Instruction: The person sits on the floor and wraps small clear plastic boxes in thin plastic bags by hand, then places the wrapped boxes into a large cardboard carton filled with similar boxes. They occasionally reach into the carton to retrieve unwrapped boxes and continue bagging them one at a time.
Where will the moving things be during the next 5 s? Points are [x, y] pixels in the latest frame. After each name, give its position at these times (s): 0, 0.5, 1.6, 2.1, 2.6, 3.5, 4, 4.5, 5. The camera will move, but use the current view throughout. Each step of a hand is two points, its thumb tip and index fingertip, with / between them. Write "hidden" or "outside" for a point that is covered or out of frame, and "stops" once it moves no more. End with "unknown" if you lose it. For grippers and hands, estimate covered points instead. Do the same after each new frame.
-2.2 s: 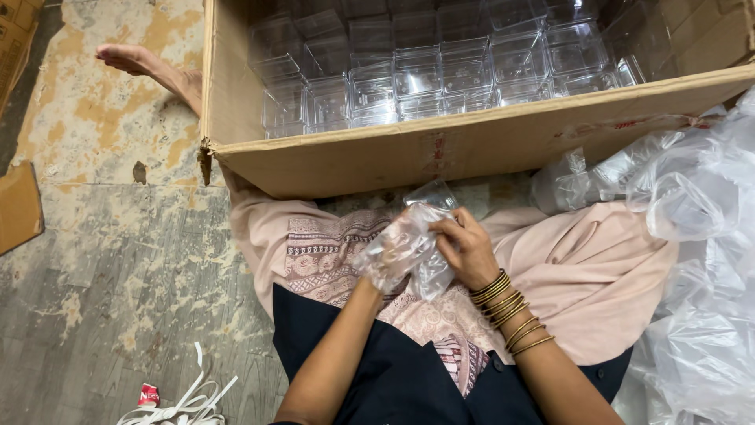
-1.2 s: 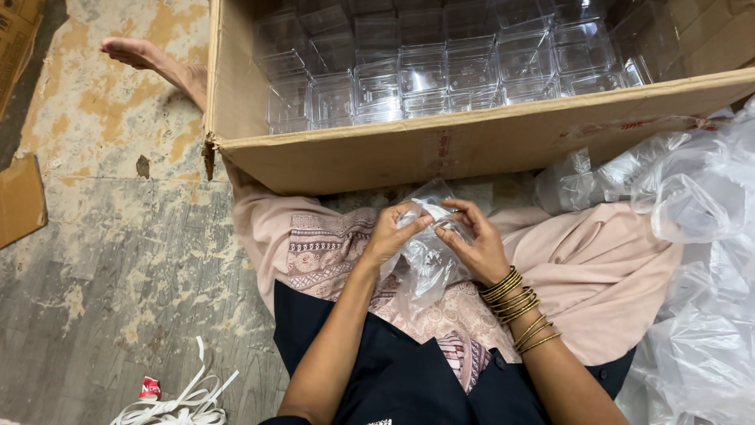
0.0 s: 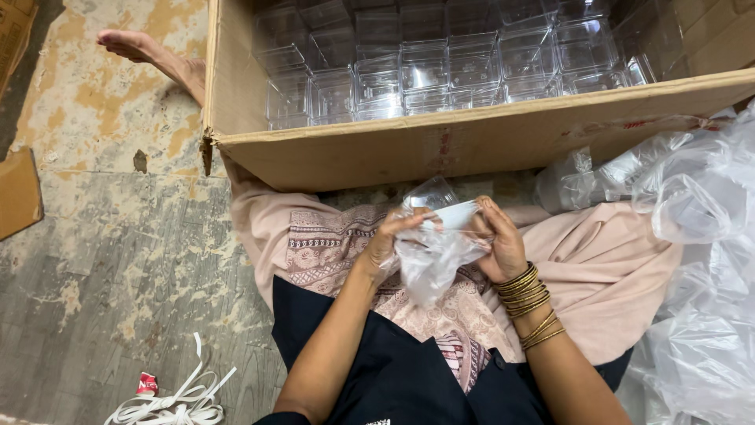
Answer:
bunch of thin clear plastic bags: [407, 248] [366, 248] [414, 253] [405, 242] [423, 245] [438, 226] [442, 228] [444, 227] [439, 230]
thin clear plastic bag: [439, 251] [412, 239] [430, 241] [421, 244] [732, 140] hidden hidden hidden hidden
small clear plastic box: [432, 196] [432, 196] [434, 209] [424, 219] [707, 149] hidden hidden hidden hidden
left hand: [420, 225]/[428, 224] [405, 203]/[393, 178] [420, 186]/[422, 190] [420, 198]/[423, 199] [415, 202]/[425, 194] [421, 188]/[434, 187] [436, 201]/[438, 195] stops
right hand: [484, 205]/[476, 203] [445, 213]/[443, 204] [462, 218]/[454, 190] [451, 220]/[446, 217] outside [448, 211]/[455, 190] [455, 201]/[453, 198] [468, 192]/[460, 190] [452, 200]/[448, 200]

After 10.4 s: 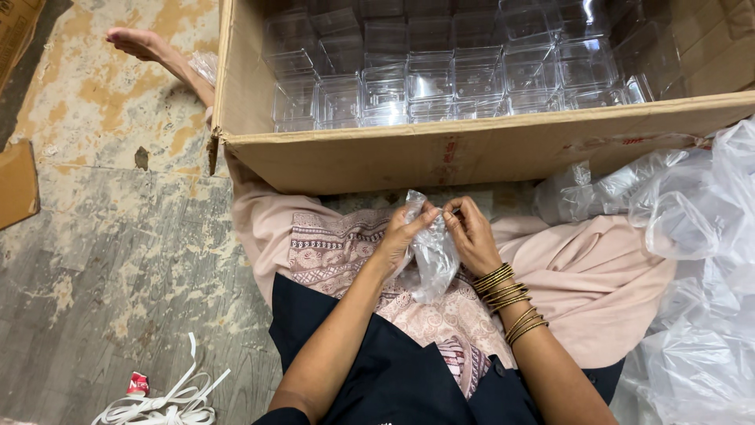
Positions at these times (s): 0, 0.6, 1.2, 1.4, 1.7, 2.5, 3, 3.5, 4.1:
bunch of thin clear plastic bags: [432, 248] [431, 251] [432, 253] [430, 248] [432, 249] [406, 264] [419, 252] [404, 249] [402, 249]
thin clear plastic bag: hidden hidden hidden hidden hidden [436, 247] [439, 239] [421, 238] [420, 237]
small clear plastic box: [472, 205] [472, 205] [472, 205] [472, 205] [472, 205] [472, 205] [472, 205] [431, 217] [435, 225]
left hand: [433, 214]/[431, 214] [438, 215]/[430, 213] [441, 214]/[433, 213] [437, 217]/[433, 212] [434, 215]/[429, 213] [433, 217]/[440, 229] [430, 219]/[428, 200] [421, 201]/[414, 184] [430, 200]/[438, 195]
right hand: [447, 214]/[449, 213] [447, 214]/[450, 213] [449, 213]/[450, 214] [453, 211]/[451, 214] [450, 212]/[450, 214] [475, 201]/[474, 199] [461, 216]/[462, 204] [447, 215]/[449, 192] [455, 212]/[452, 201]

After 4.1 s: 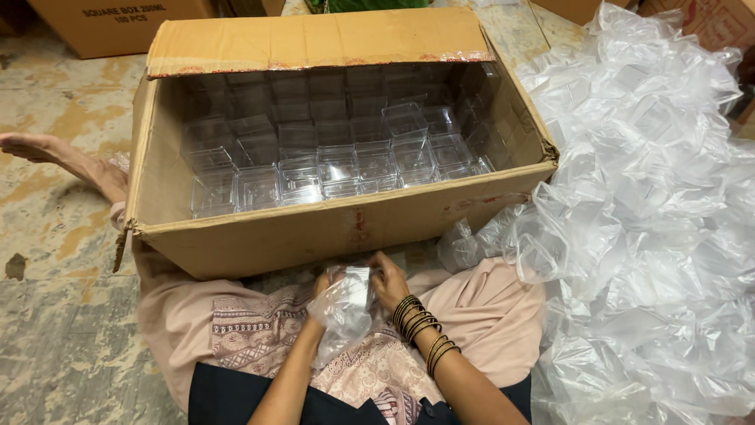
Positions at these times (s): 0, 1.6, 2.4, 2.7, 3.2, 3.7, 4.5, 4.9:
bunch of thin clear plastic bags: [330, 316] [303, 297] [275, 305] [288, 310] [289, 315] [292, 312] [292, 342] [309, 346]
small clear plastic box: hidden hidden hidden [448, 99] [406, 160] stops
left hand: [351, 266]/[357, 261] [310, 267]/[312, 272] [290, 262]/[301, 260] [309, 264]/[321, 271] [312, 261]/[319, 269] [312, 262]/[319, 270] [276, 285]/[311, 256] [301, 281]/[329, 267]
right hand: [376, 274]/[371, 264] [576, 183]/[607, 155] unknown

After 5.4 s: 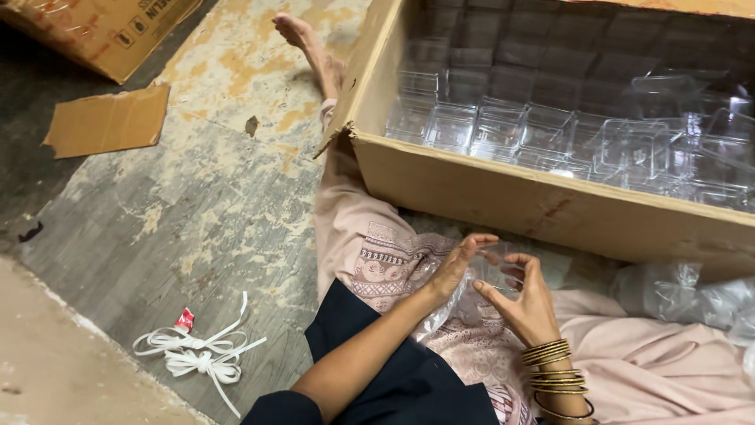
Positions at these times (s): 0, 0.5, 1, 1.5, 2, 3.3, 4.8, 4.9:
bunch of thin clear plastic bags: [439, 301] [443, 303] [445, 302] [439, 307] [449, 306] [438, 273] [439, 279] [441, 279]
small clear plastic box: [495, 269] [491, 271] [489, 268] [490, 273] [504, 269] [518, 269] stops
small clear plastic box: [729, 142] [729, 142] [729, 142] [729, 142] [729, 142] [709, 95] [718, 119] [718, 119]
small clear plastic box: hidden hidden hidden hidden hidden hidden [603, 102] [582, 75]
left hand: [469, 242]/[497, 240] [481, 243]/[497, 241] [483, 243]/[494, 243] [479, 248]/[495, 244] [491, 249]/[496, 240] [446, 234]/[455, 241] [471, 233]/[471, 243] [472, 231]/[471, 243]
right hand: [482, 284]/[512, 260] [482, 290]/[506, 242] [482, 288]/[503, 242] [477, 293]/[504, 245] [489, 289]/[524, 249] [742, 62]/outside [537, 149]/[539, 89] [555, 119]/[581, 60]

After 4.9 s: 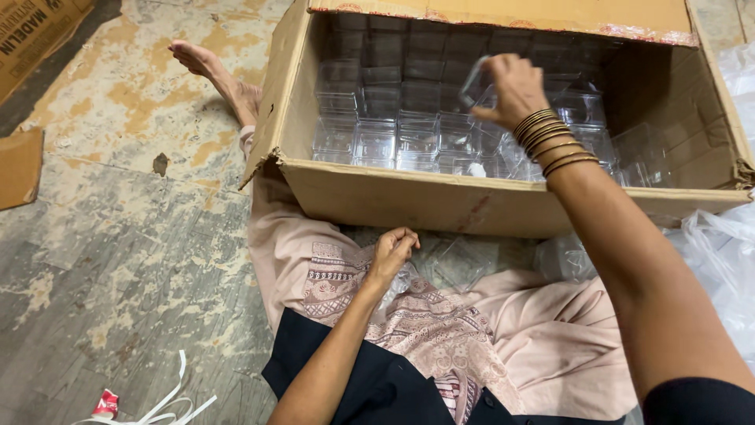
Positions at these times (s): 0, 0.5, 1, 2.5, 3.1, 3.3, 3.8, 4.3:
bunch of thin clear plastic bags: [396, 283] [395, 279] [398, 291] [400, 295] [412, 296] [402, 297] [379, 304] [382, 275]
small clear plastic box: [481, 85] [491, 72] [432, 251] [432, 261] [458, 258] [468, 267] [463, 259] [463, 259]
left hand: [417, 233]/[417, 244] [396, 224]/[413, 221] [396, 233]/[422, 218] [407, 239]/[427, 227] [433, 255]/[438, 243] [434, 261]/[429, 247] [433, 290]/[439, 286] [426, 272]/[427, 274]
right hand: [467, 123]/[478, 73] [476, 118]/[509, 84] [420, 272]/[447, 245] [416, 287]/[434, 232] [468, 265]/[473, 241] [487, 267]/[500, 259] [556, 241]/[540, 241] [609, 130]/[625, 135]

